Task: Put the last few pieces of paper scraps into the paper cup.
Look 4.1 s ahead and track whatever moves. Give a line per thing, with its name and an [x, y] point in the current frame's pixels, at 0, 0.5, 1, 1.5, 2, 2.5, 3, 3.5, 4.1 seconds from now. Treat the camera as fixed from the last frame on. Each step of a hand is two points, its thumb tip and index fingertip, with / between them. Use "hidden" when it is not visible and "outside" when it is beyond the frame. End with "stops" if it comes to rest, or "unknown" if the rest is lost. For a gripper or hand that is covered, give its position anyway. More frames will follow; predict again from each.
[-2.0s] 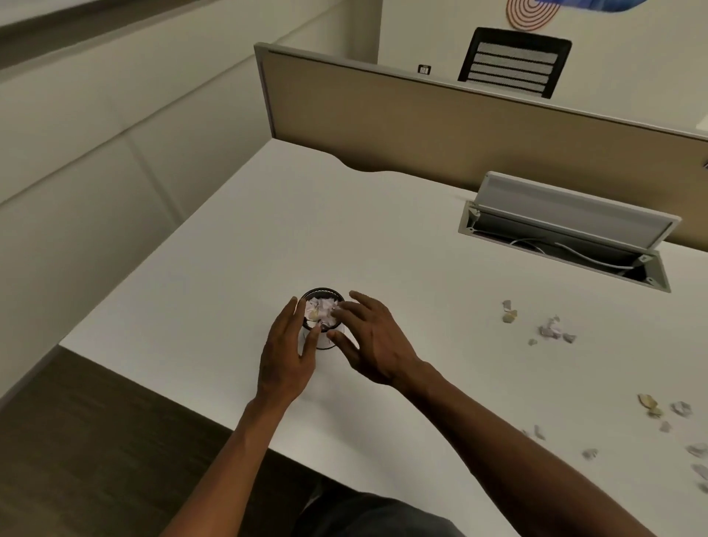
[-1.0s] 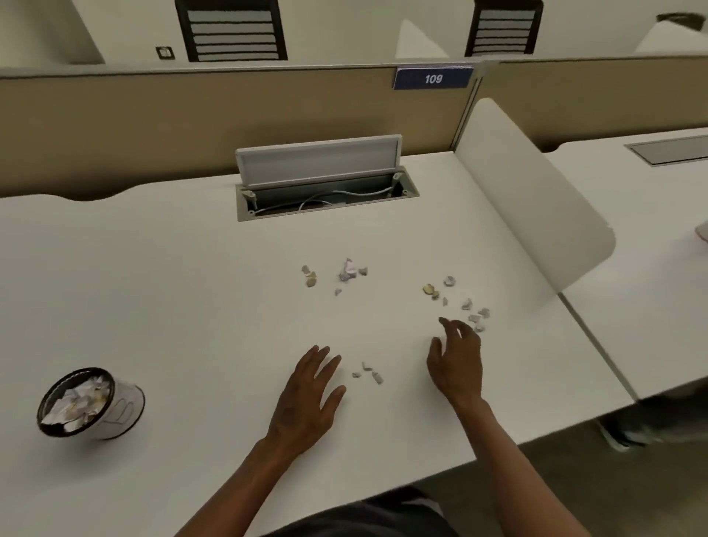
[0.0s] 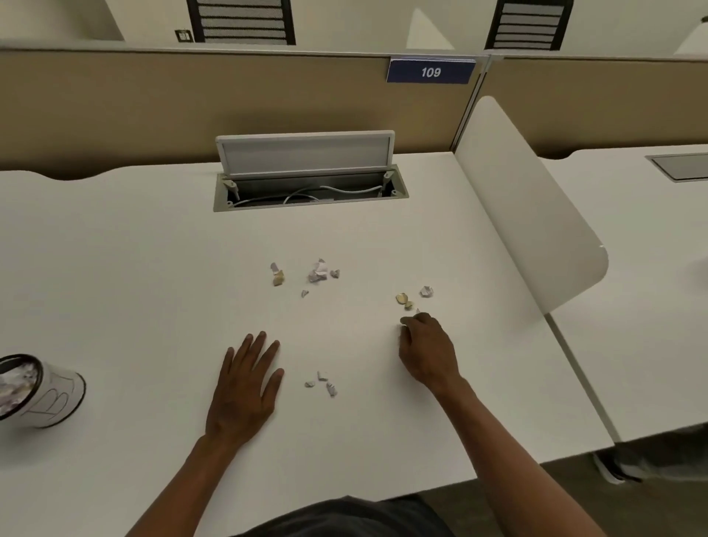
bunch of white and yellow paper scraps: [413, 303] [392, 327] [384, 339] [387, 353] [356, 355] [357, 364] [351, 363] [277, 324] outside
left hand: [276, 372]/[274, 342] [276, 372]/[274, 342] [278, 371]/[275, 343] [285, 375]/[284, 352] [336, 395]/[322, 356] [346, 379]/[353, 345] [349, 367]/[348, 358] [273, 327]/[273, 315] outside
right hand: [408, 330]/[403, 324] [399, 335]/[386, 317] [396, 350]/[387, 333] [420, 365]/[411, 344] [359, 360]/[360, 340] [364, 385]/[363, 351] [345, 368]/[350, 360] [276, 331]/[271, 322] outside

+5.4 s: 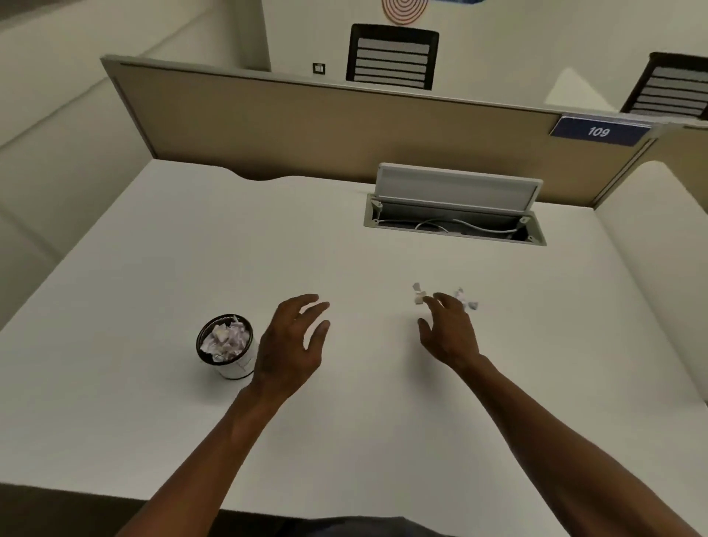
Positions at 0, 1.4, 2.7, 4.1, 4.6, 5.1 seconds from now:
bunch of white and yellow paper scraps: [447, 297] [438, 325] [439, 331] [262, 265] [223, 333] [223, 339]
left hand: [324, 321]/[326, 303] [435, 339]/[428, 298] [437, 328]/[436, 339] [258, 275]/[247, 254] [212, 341]/[202, 316] [247, 379]/[221, 333]
right hand: [422, 322]/[425, 301] [473, 327]/[468, 311] [448, 338]/[442, 339] [261, 273]/[256, 268] [229, 340]/[217, 310] [235, 366]/[229, 325]

